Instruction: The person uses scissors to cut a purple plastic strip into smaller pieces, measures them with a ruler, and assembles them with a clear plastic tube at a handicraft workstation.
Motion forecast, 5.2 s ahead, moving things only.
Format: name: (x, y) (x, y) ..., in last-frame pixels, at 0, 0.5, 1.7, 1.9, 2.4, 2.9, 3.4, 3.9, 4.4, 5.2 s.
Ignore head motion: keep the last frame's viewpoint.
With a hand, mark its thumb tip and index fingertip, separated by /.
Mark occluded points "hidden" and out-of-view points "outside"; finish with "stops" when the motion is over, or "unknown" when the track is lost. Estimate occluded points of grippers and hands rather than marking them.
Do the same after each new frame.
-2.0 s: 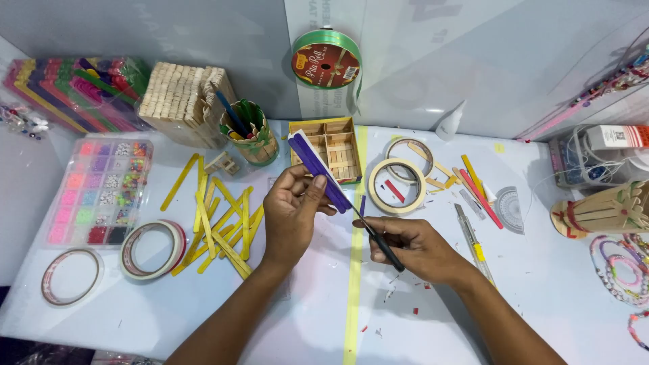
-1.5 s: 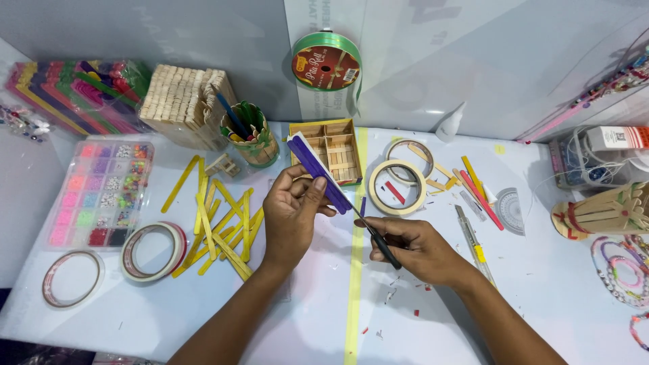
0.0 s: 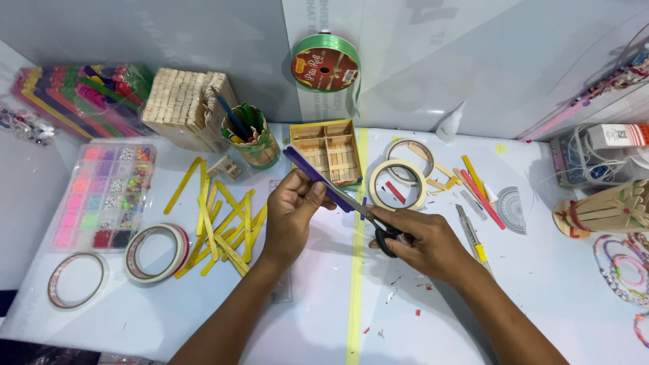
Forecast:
purple craft stick strip: (318, 179) (320, 181) (347, 196) (352, 200) (353, 200) (354, 199) (353, 199) (350, 201) (359, 207) (372, 219)
black-handled scissors: (368, 217) (370, 216) (381, 216) (379, 214) (376, 211) (378, 210) (378, 209) (374, 212) (406, 193) (416, 190)
left hand: (322, 181)/(329, 181) (321, 182)/(327, 180) (346, 202)/(348, 190) (352, 205)/(356, 190) (353, 213)/(351, 186) (356, 214)/(351, 181) (356, 213)/(347, 182) (353, 216)/(339, 169) (360, 224)/(345, 173) (374, 240)/(369, 188)
right hand: (377, 239)/(369, 205) (377, 238)/(367, 205) (379, 247)/(374, 210) (377, 246)/(373, 206) (375, 240)/(373, 202) (375, 240)/(372, 200) (377, 239)/(373, 201) (371, 240)/(370, 201) (380, 228)/(389, 196) (381, 221)/(398, 200)

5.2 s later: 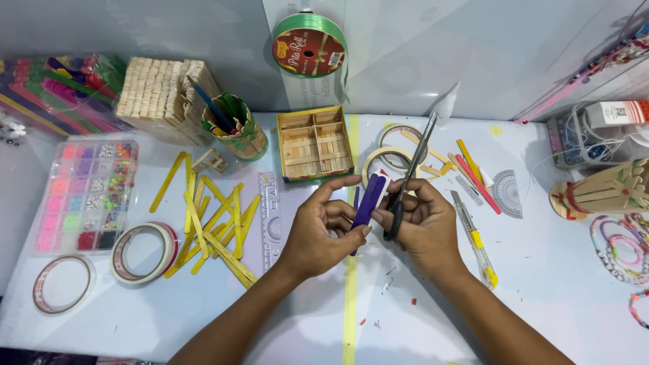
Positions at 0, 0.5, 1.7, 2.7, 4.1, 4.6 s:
purple craft stick strip: (364, 212) (346, 193) (332, 188) (331, 189) (330, 192) (335, 195)
black-handled scissors: (409, 179) (395, 203) (362, 210) (363, 205) (364, 207) (363, 210)
left hand: (366, 233)/(360, 179) (346, 199)/(347, 186) (337, 194)/(337, 192) (330, 191)/(329, 185) (330, 191)/(330, 188) (339, 195)/(336, 193)
right hand: (373, 213)/(391, 191) (373, 220)/(386, 184) (364, 238)/(382, 208) (377, 228)/(385, 205) (379, 231)/(386, 208) (372, 237)/(385, 210)

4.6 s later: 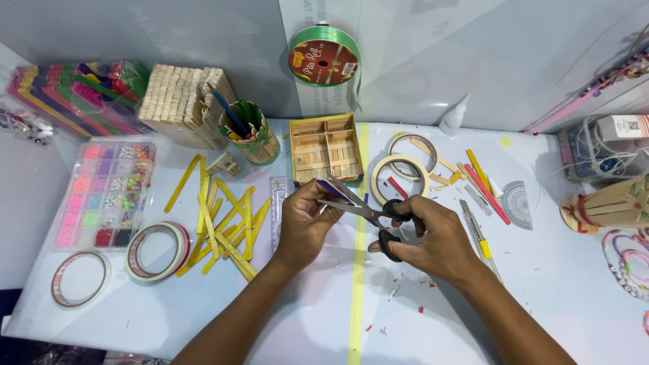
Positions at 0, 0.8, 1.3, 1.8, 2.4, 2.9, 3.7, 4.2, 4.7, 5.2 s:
purple craft stick strip: (346, 200) (348, 202) (348, 203) (348, 203) (352, 206) (357, 208) (357, 210) (362, 213) stops

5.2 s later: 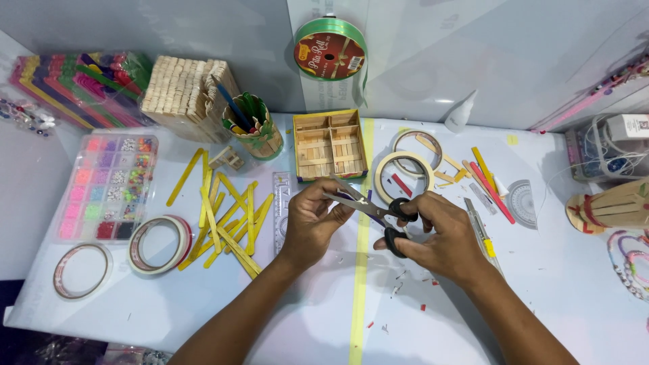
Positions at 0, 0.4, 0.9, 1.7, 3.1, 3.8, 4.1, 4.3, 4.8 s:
purple craft stick strip: (366, 211) (369, 213) (369, 214) (371, 216) (346, 246) stops
black-handled scissors: (377, 212) (378, 214) (378, 212) (384, 210) (381, 202) (429, 170) (424, 177) (421, 177) (428, 180)
left hand: (354, 203)/(353, 196) (359, 206)/(358, 199) (359, 206)/(357, 201) (360, 203)/(360, 198) (359, 198)/(356, 199) (339, 181)/(343, 175) (345, 185)/(346, 178) (340, 184)/(345, 176) (374, 216)/(376, 188)
right hand: (383, 237)/(400, 216) (381, 239)/(400, 217) (383, 237)/(400, 216) (387, 239)/(406, 220) (392, 222)/(407, 193) (436, 199)/(449, 187) (431, 204)/(443, 188) (430, 210)/(436, 194) (378, 213)/(368, 197)

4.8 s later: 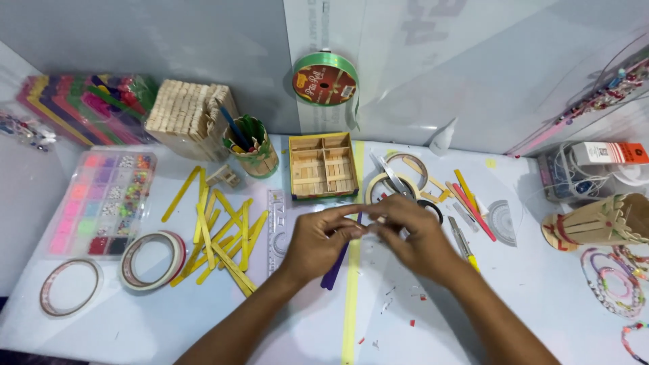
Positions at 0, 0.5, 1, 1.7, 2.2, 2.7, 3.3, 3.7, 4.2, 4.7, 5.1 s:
purple craft stick strip: (336, 264) (336, 264) (336, 264) (341, 236) (343, 235) (340, 215) (366, 234) stops
left hand: (364, 231)/(367, 204) (373, 250)/(372, 213) (359, 239)/(351, 213) (340, 238)/(337, 210) (350, 222)/(350, 210) (337, 204)/(331, 199) (361, 227)/(356, 222) (366, 230)/(360, 225) (373, 236)/(363, 229) (373, 232)/(371, 228) (365, 228)/(363, 225)
right hand: (368, 227)/(359, 212) (375, 246)/(353, 239) (393, 210)/(391, 207) (401, 204)/(397, 201) (390, 221)/(388, 216) (381, 241)/(375, 242) (365, 236)/(372, 229) (374, 225)/(370, 230) (374, 228)/(374, 230) (377, 229)/(378, 236) (378, 228)/(374, 229)

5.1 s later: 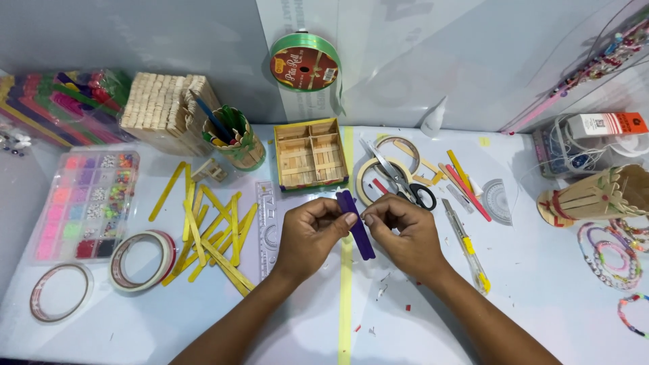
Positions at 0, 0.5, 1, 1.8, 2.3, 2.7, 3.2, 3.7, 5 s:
purple craft stick strip: (356, 225) (350, 218) (333, 205) (323, 200) (322, 199) (323, 200) (324, 199) (325, 200) (331, 204)
black-handled scissors: (400, 181) (400, 181) (398, 185) (358, 200) (338, 216) (338, 216) (340, 213) (342, 211) (346, 211)
left hand: (353, 217)/(352, 214) (347, 211)/(347, 207) (326, 196)/(330, 192) (312, 188)/(317, 187) (316, 190)/(312, 185) (317, 190)/(315, 186) (316, 189)/(316, 186) (315, 188)/(315, 187) (324, 195)/(324, 190)
right hand: (367, 216)/(363, 218) (365, 217)/(365, 206) (410, 209)/(414, 184) (374, 231)/(375, 193) (360, 248)/(358, 212) (358, 244)/(357, 212) (360, 240)/(357, 209) stops

